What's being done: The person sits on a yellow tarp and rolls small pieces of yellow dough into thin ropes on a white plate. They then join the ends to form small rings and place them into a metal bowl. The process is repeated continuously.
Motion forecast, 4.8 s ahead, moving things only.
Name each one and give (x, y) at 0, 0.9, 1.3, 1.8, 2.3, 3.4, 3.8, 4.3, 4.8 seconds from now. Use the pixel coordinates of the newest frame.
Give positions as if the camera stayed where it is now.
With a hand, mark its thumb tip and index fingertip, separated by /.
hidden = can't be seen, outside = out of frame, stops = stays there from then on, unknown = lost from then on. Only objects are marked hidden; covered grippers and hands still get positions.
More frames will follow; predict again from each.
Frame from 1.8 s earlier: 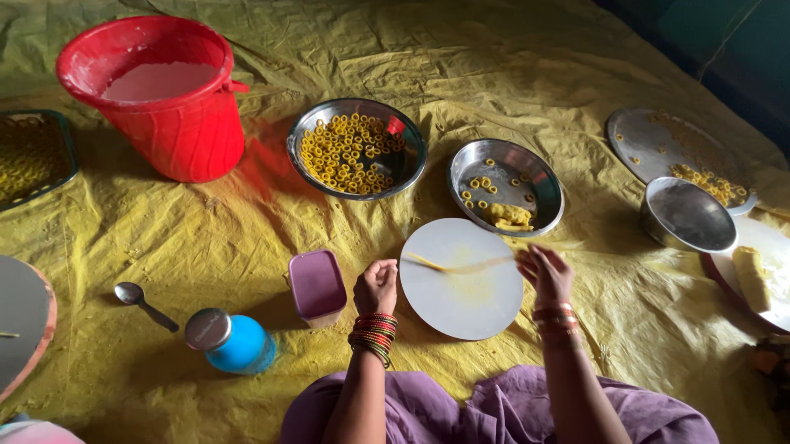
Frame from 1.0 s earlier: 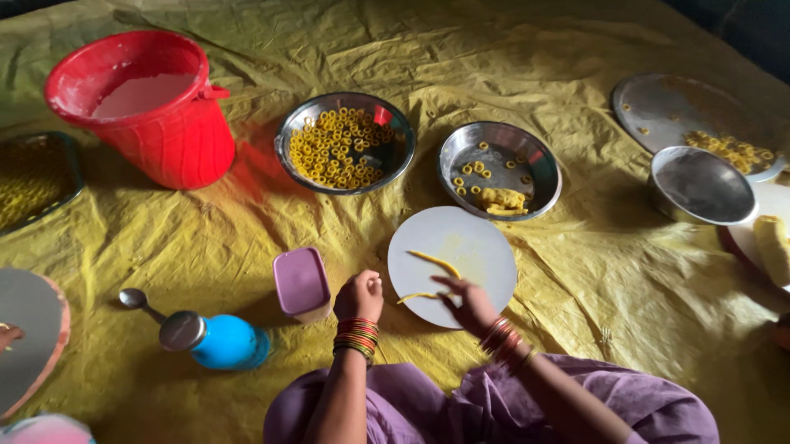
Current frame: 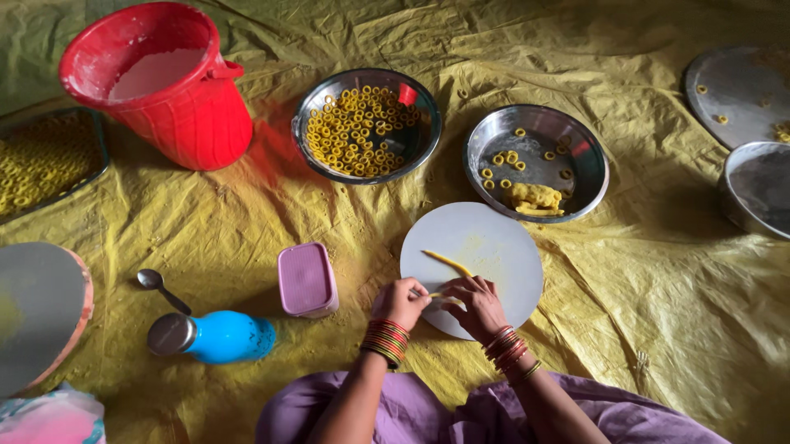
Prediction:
small yellow dough ring: hidden hidden hidden hidden (426, 280) (439, 281) (442, 283) (439, 282) (438, 278)
left hand: (426, 301)/(421, 299) (438, 288)/(439, 272) (437, 288)/(449, 271) (435, 285)/(441, 255) (421, 278)/(415, 257) (431, 279)/(426, 263) (437, 282)/(435, 269) (442, 289)/(436, 269) (437, 282)/(437, 273)
right hand: (445, 306)/(445, 293) (442, 300)/(442, 289) (445, 298)/(445, 288) (446, 296)/(445, 286) (438, 303)/(444, 294) (451, 292)/(451, 286) (446, 295)/(450, 288) (444, 297)/(446, 286) (448, 292)/(449, 285)

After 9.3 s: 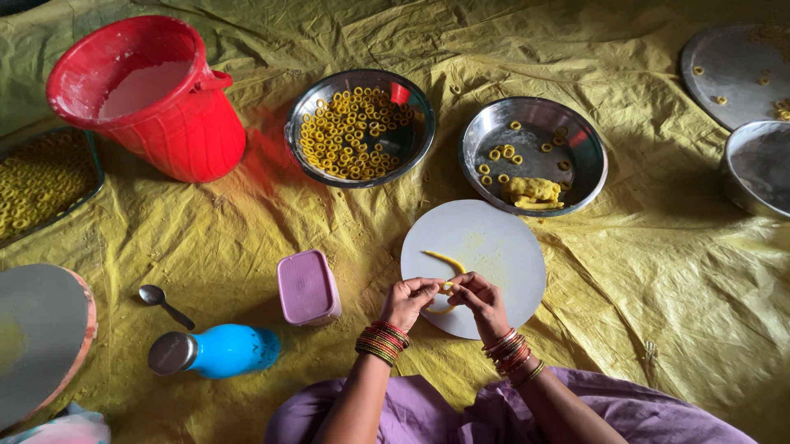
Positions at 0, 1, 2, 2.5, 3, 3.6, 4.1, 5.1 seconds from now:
yellow dough rope: (460, 268) (460, 268) (460, 268) (460, 268) (461, 291) (502, 289) (480, 284) (466, 264)
small yellow dough ring: (447, 287) (444, 287) (491, 258) (502, 173) stops
left hand: (437, 286)/(442, 285) (435, 286)/(441, 286) (424, 285)/(423, 279) (423, 281)/(422, 271) (430, 300)/(433, 288) (417, 283)/(415, 270) (402, 271)/(402, 258) (401, 271)/(402, 261)
right hand: (457, 287)/(452, 285) (454, 289)/(450, 286) (502, 258)/(496, 256) (535, 185)/(529, 175) (450, 251)/(453, 244) (559, 277)/(570, 257) (443, 349)/(449, 288) (428, 316)/(434, 267)

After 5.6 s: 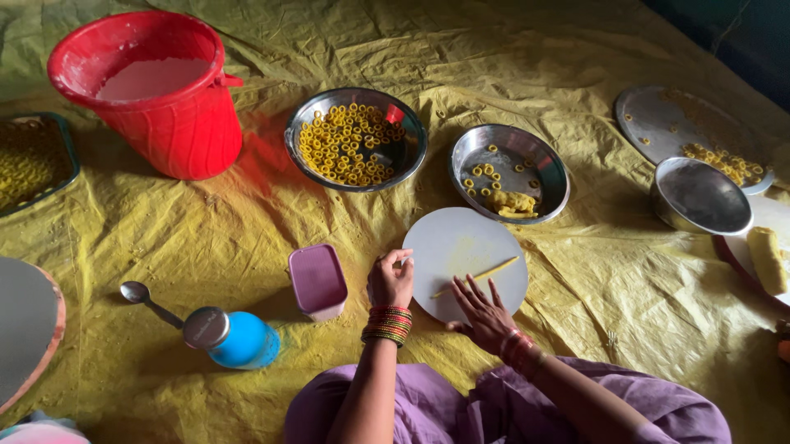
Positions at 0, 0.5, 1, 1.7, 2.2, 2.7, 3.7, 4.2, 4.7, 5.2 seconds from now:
yellow dough rope: (476, 276) (478, 273) (470, 259) (471, 255) (474, 268) (464, 259) (467, 260) (467, 263) (466, 259) (466, 267)
right hand: (446, 329)/(453, 279) (442, 323)/(456, 273) (433, 285)/(449, 242) (436, 290)/(453, 247) (453, 319)/(463, 270) (442, 294)/(451, 252) (440, 310)/(448, 266) (438, 317)/(447, 273) (420, 303)/(428, 262) (423, 314)/(432, 272)

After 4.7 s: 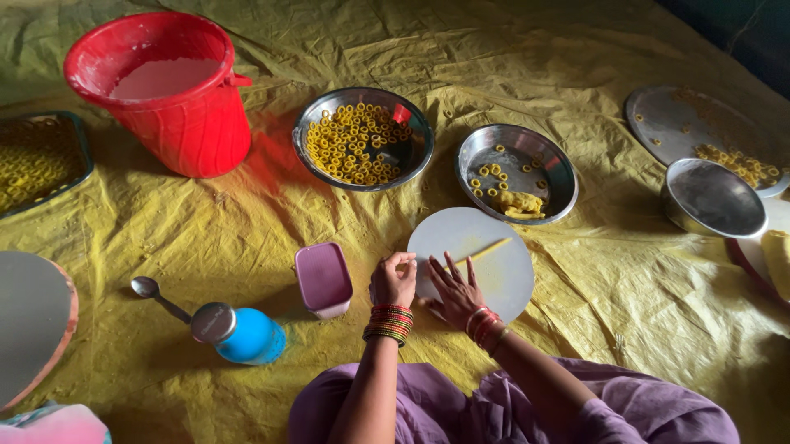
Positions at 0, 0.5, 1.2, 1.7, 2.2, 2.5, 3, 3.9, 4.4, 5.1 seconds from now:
left hand: (413, 260)/(412, 255) (412, 261)/(413, 254) (414, 261)/(412, 254) (414, 262)/(412, 256) (415, 262)/(414, 256) (413, 262)/(413, 256) (414, 263)/(413, 257) (410, 263)/(410, 257) (434, 273)/(435, 267) (402, 261)/(400, 254)
right hand: (421, 303)/(430, 262) (424, 314)/(433, 272) (453, 306)/(464, 263) (436, 295)/(448, 251) (438, 304)/(444, 259) (434, 304)/(444, 259) (443, 295)/(453, 252) (449, 315)/(460, 266) (437, 286)/(449, 244) (425, 296)/(436, 253)

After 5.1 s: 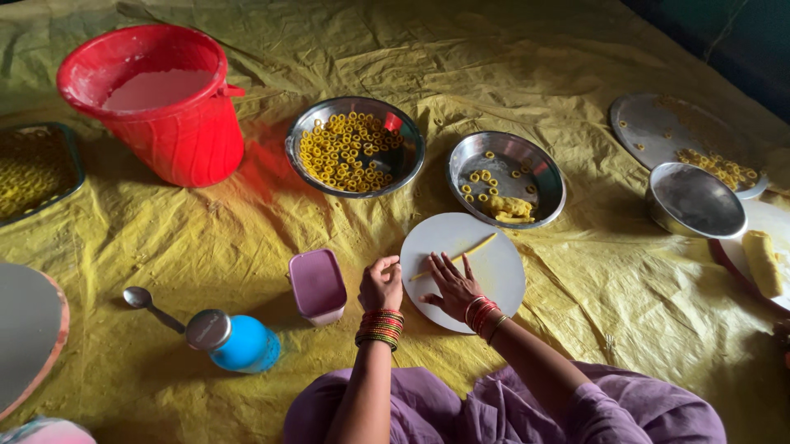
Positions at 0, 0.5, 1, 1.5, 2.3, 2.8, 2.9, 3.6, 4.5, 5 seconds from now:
yellow dough rope: (456, 258) (462, 274) (463, 273) (461, 268) (471, 283) (475, 280) (472, 282) (479, 272) stops
left hand: (398, 265)/(396, 259) (399, 264)/(398, 259) (398, 263)/(397, 258) (398, 262)/(397, 259) (425, 296)/(424, 296) (439, 292)/(436, 287) (439, 286)/(437, 283) (452, 275)/(446, 260) (449, 282)/(458, 260) (442, 279)/(445, 254)
right hand: (421, 300)/(432, 257) (441, 329)/(445, 284) (429, 326)/(439, 282) (423, 310)/(435, 270) (474, 297)/(475, 279) (449, 304)/(453, 278) (448, 303)/(450, 280) (459, 286)/(453, 281) (460, 286)/(454, 285) (465, 282)/(457, 281)

